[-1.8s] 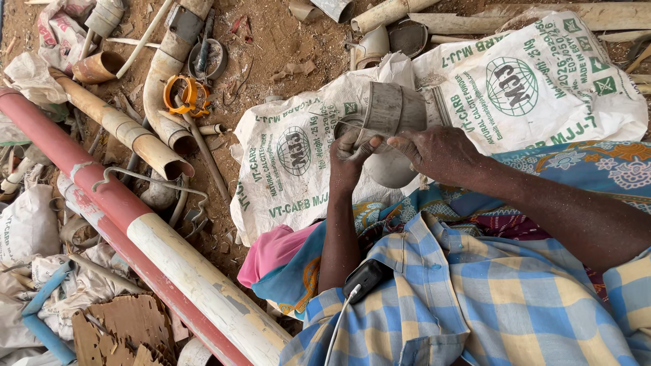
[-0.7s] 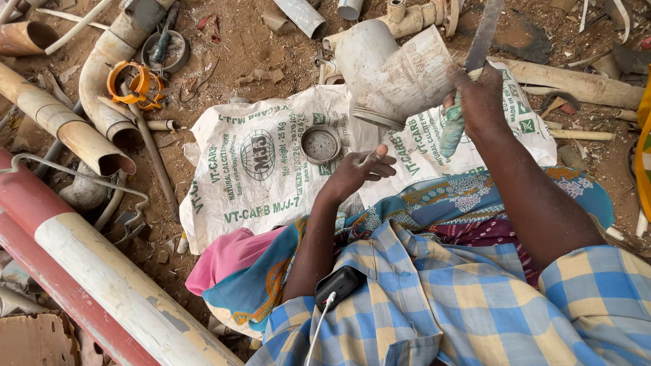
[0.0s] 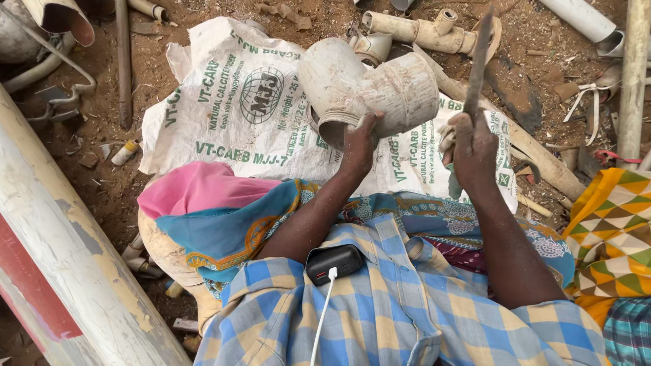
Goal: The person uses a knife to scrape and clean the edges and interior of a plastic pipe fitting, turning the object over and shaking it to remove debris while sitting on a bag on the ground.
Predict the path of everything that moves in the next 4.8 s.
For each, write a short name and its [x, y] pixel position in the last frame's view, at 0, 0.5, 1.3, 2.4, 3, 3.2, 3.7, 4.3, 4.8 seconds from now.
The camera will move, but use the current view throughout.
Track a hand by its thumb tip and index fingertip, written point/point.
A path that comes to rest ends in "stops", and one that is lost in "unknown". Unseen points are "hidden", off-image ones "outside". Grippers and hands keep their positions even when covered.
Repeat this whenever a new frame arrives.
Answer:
grey plastic pipe tee fitting: [364, 91] [349, 109] [365, 108] [351, 114] [353, 111] [350, 106] [353, 113] [354, 107] [352, 108]
knife with cloth-wrapped handle: [473, 91] [401, 119] [398, 120] [398, 121] [432, 107] [415, 106] [394, 128] [415, 112] [421, 110]
left hand: [379, 119]/[384, 116] [347, 103]/[362, 104] [325, 103]/[343, 97] [343, 120]/[348, 117] [356, 129]/[357, 130] [356, 131]/[358, 134] [357, 129]/[354, 130] [363, 132]/[361, 131] [361, 136]/[359, 135]
right hand: [456, 116]/[447, 124] [405, 145]/[411, 147] [402, 152]/[411, 155] [412, 146]/[416, 139] [433, 136]/[440, 134] [424, 142]/[432, 133] [413, 151]/[422, 141] [428, 144]/[434, 132] [424, 140]/[431, 134]

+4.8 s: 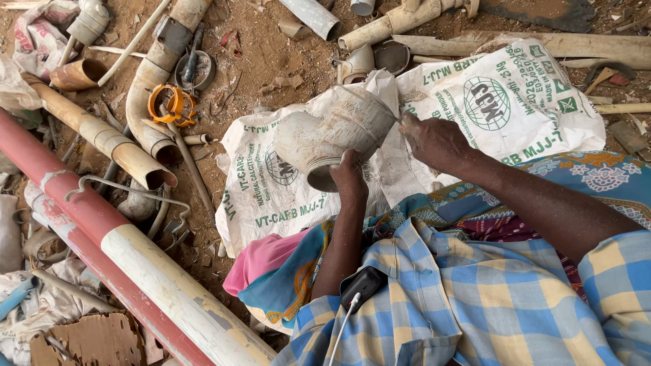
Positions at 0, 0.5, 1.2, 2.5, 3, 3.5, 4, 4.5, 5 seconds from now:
grey plastic pipe tee fitting: [334, 134] [343, 127] [321, 131] [323, 126] [326, 123] [326, 125] [325, 126] [336, 124] [337, 125]
knife with cloth-wrapped handle: [384, 112] [367, 129] [373, 116] [360, 140] [375, 112] [374, 114] [375, 112] [381, 123] [358, 151]
left hand: [353, 154]/[352, 153] [339, 146]/[338, 148] [356, 152]/[349, 150] [367, 153]/[360, 146] [371, 156]/[366, 150] [370, 155]/[363, 148] [367, 159]/[366, 156] [370, 164]/[369, 160] [365, 160]/[356, 154]
right hand: [400, 137]/[405, 128] [397, 154]/[400, 144] [395, 141]/[402, 134] [390, 162]/[398, 152] [393, 143]/[395, 159] [400, 128]/[393, 140] [392, 146]/[398, 145] [393, 144]/[402, 150] [387, 165]/[396, 161]

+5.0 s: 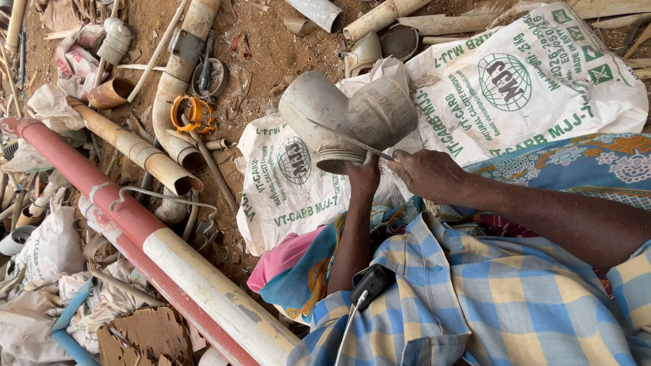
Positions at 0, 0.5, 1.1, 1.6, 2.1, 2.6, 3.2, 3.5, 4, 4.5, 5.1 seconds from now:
grey plastic pipe tee fitting: [346, 119] [386, 118] [379, 115] [377, 113] [368, 113] [380, 115] [375, 111] [375, 114] [374, 113] [381, 116] [379, 116]
knife with cloth-wrapped handle: [364, 146] [392, 131] [387, 145] [380, 135] [386, 153] [374, 144] [376, 144] [374, 149] [372, 130] [385, 107] [392, 92]
left hand: [377, 151]/[368, 146] [397, 174]/[394, 158] [390, 165]/[389, 154] [391, 170]/[389, 167] [378, 161]/[377, 155] [389, 169]/[392, 159] [385, 162]/[381, 154] [386, 161]/[382, 154] [388, 162]/[385, 158] [387, 165]/[382, 164] [383, 167]/[377, 168]
right hand: [394, 158]/[405, 152] [424, 150]/[427, 136] [412, 163]/[433, 166] [410, 158]/[430, 161] [414, 170]/[433, 171] [403, 163]/[419, 170] [399, 161]/[414, 157] [397, 164]/[411, 165] [401, 158]/[417, 158] [414, 136]/[413, 114] [410, 122]/[420, 117]

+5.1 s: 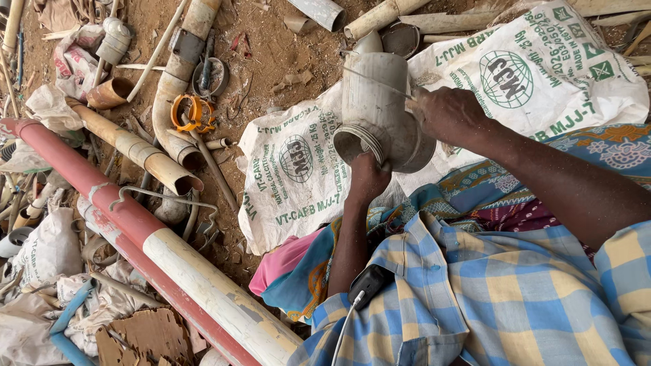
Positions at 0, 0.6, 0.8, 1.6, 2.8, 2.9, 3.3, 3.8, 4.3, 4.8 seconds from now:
grey plastic pipe tee fitting: [380, 114] [368, 112] [383, 116] [386, 113] [379, 128] [380, 121] [386, 121] [381, 120] [386, 118] [375, 122]
knife with cloth-wrapped handle: [392, 89] [382, 125] [393, 82] [414, 38] [380, 106] [399, 60] [403, 50] [383, 96] [398, 47] [409, 64]
left hand: [385, 165]/[379, 166] [370, 160]/[367, 155] [372, 164]/[365, 153] [373, 167]/[369, 156] [379, 173]/[375, 169] [380, 173]/[374, 170] [377, 169]/[375, 163] [374, 167]/[373, 159] [375, 166]/[375, 159] [385, 169]/[376, 171]
right hand: [410, 119]/[421, 114] [432, 136]/[422, 120] [417, 107]/[426, 97] [440, 62]/[451, 71] [405, 106]/[420, 95] [417, 89]/[431, 89] [425, 69]/[438, 71] [409, 104]/[419, 92] [423, 75]/[438, 73] [421, 79]/[445, 78]

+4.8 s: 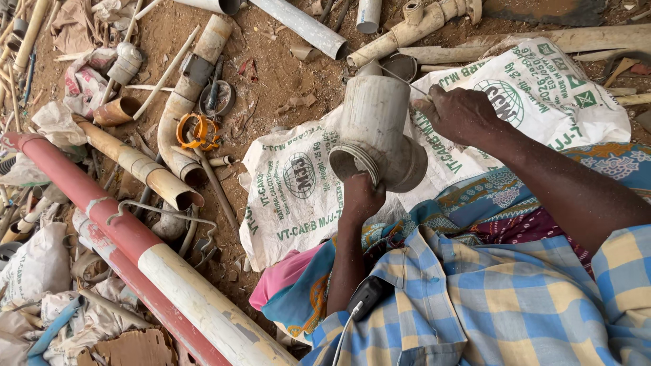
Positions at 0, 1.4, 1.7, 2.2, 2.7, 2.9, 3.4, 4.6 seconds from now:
grey plastic pipe tee fitting: [376, 137] [385, 138] [382, 136] [356, 134] [362, 136] [358, 132] [354, 130] [351, 129]
knife with cloth-wrapped handle: [409, 84] [391, 122] [390, 123] [381, 141] [369, 152] [373, 162] [375, 162] [389, 124]
left hand: [384, 183]/[376, 184] [383, 178]/[380, 169] [380, 171]/[375, 170] [373, 168]/[376, 160] [384, 178]/[386, 171] [382, 174]/[383, 168] [369, 170]/[372, 164] [384, 173]/[382, 167]
right hand: [421, 98]/[442, 98] [409, 131]/[422, 138] [408, 143]/[420, 142] [400, 158]/[412, 152] [396, 167]/[410, 160] [401, 178]/[418, 176] [400, 179]/[412, 174] [404, 147]/[419, 143]

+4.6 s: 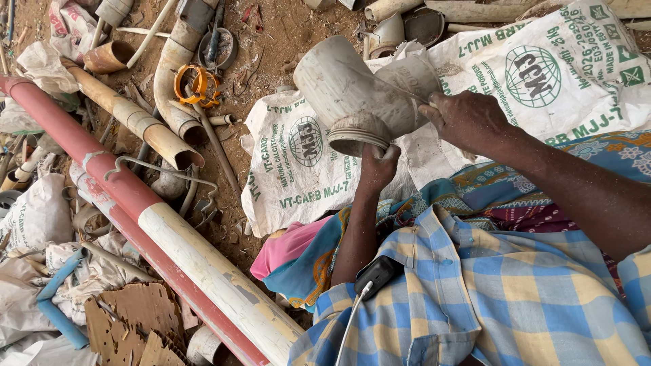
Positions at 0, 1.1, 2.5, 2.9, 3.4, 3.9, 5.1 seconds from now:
grey plastic pipe tee fitting: [361, 97] [357, 96] [383, 96] [362, 104] [362, 103] [356, 116] [351, 117]
knife with cloth-wrapped handle: [405, 93] [383, 122] [396, 118] [380, 143] [372, 133] [375, 136] [377, 138]
left hand: [394, 146]/[393, 140] [383, 145]/[377, 137] [390, 151]/[386, 143] [313, 139]/[342, 109] [311, 143]/[348, 106] [305, 143]/[333, 112] [309, 138]/[342, 109]
right hand: [419, 119]/[435, 116] [408, 144]/[424, 140] [420, 136]/[440, 140] [405, 159]/[431, 166] [403, 154]/[405, 145] [406, 143]/[418, 132] [403, 147]/[421, 141]

